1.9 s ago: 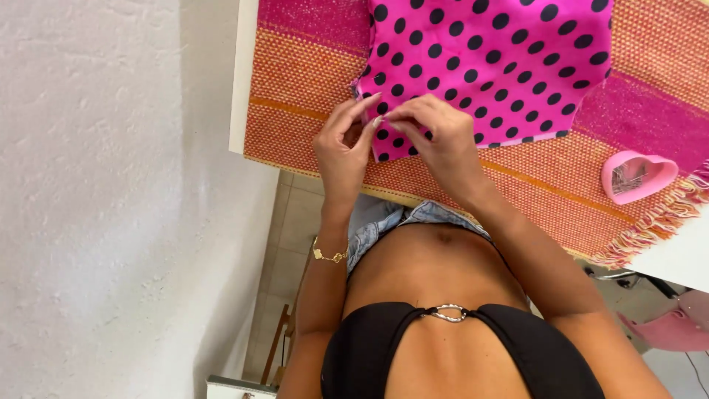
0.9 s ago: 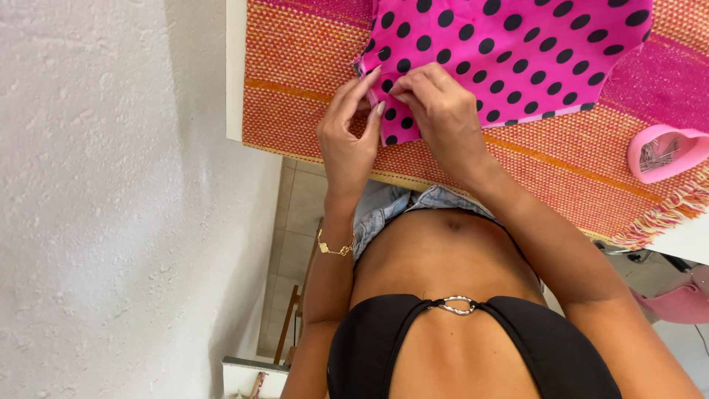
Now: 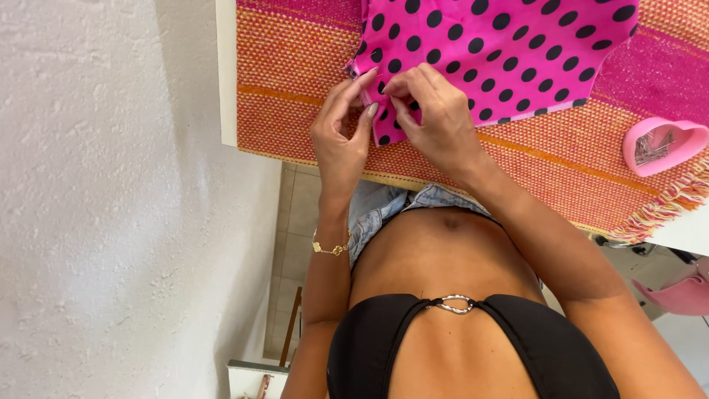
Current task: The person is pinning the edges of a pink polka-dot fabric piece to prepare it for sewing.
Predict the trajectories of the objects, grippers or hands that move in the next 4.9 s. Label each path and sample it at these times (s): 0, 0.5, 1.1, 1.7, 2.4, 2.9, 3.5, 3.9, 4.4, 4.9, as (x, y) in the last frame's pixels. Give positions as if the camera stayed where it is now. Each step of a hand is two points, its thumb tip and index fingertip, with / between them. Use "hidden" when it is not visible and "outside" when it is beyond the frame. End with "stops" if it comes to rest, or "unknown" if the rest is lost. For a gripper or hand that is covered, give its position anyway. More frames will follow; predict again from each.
pink polka-dot fabric piece: (493, 44) (494, 39) (497, 38) (500, 39) (496, 39) (495, 43) (491, 44) (485, 47) (481, 39) (476, 41)
left hand: (376, 104)/(371, 73) (375, 106)/(370, 74) (377, 107)/(377, 76) (385, 108)/(381, 79) (373, 102)/(370, 68) (366, 93)/(381, 72) (362, 101)/(374, 83) (374, 90)/(377, 75) (381, 102)/(369, 68) (375, 106)/(358, 71)
right hand: (394, 96)/(390, 89) (394, 95)/(394, 86) (392, 102)/(396, 94) (402, 101)/(400, 96) (400, 106)/(401, 98) (383, 145)/(393, 123) (395, 117)/(402, 117) (408, 115)/(420, 102) (444, 81)/(424, 66) (421, 92)/(433, 65)

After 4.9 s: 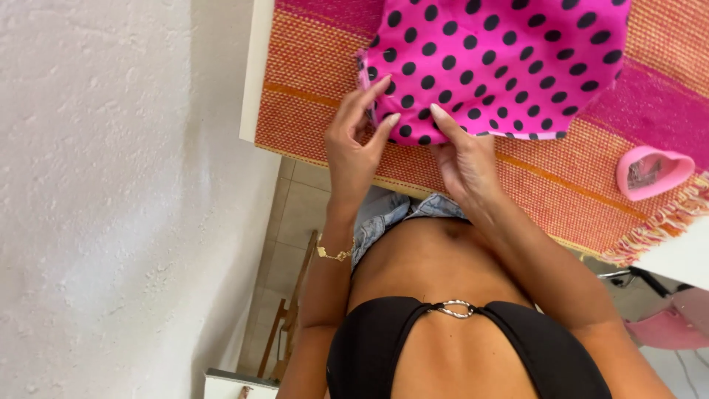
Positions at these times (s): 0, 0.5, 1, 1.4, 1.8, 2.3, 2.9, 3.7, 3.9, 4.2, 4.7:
pink polka-dot fabric piece: (495, 64) (503, 44) (510, 69) (679, 50) (625, 30) (435, 60) (429, 36) (448, 36) (442, 40) (440, 44) (440, 46)
metal sewing pin: hidden hidden hidden hidden hidden hidden hidden outside outside outside (674, 79)
left hand: (397, 115)/(386, 81) (390, 124)/(347, 93) (427, 130)/(407, 124) (585, 178)/(586, 185) (507, 168)/(486, 159) (333, 96)/(334, 90) (322, 92)/(318, 97) (333, 90)/(327, 92) (330, 91)/(325, 94) (329, 92)/(322, 97) (329, 94)/(320, 87)
right hand: (440, 106)/(451, 84) (403, 99)/(377, 69) (472, 81)/(455, 64) (697, 111)/outside (639, 80)/(624, 72) (344, 22)/(330, 12) (572, 28)/(566, 32) outside outside outside (677, 73)/(690, 77)

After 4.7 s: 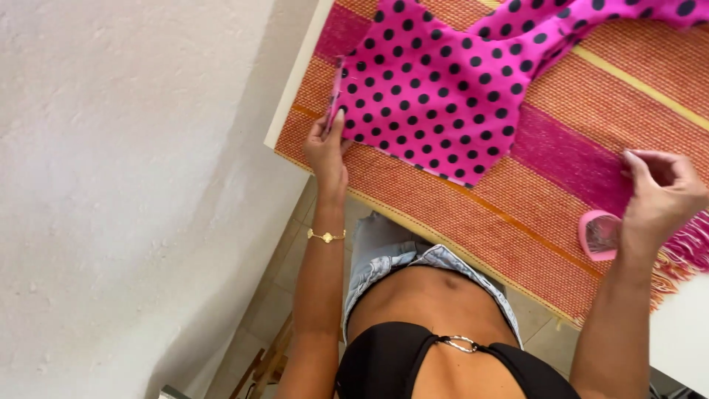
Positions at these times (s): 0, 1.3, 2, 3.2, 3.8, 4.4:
pink polka-dot fabric piece: (432, 94) (421, 80) (420, 84) (418, 83) (424, 74) (424, 74)
metal sewing pin: (625, 152) (340, 110) (339, 112) (332, 110) hidden hidden
left hand: (344, 115)/(339, 112) (328, 105)/(327, 102) (332, 108)/(332, 105) (319, 103)/(330, 101) (304, 106)/(317, 124) (370, 68)/(350, 10)
right hand: (627, 148)/(636, 151) (342, 111)/(349, 118) (341, 116)/(345, 114) (346, 116)/(348, 110) (354, 114)/(357, 109) (647, 190)/(652, 182)

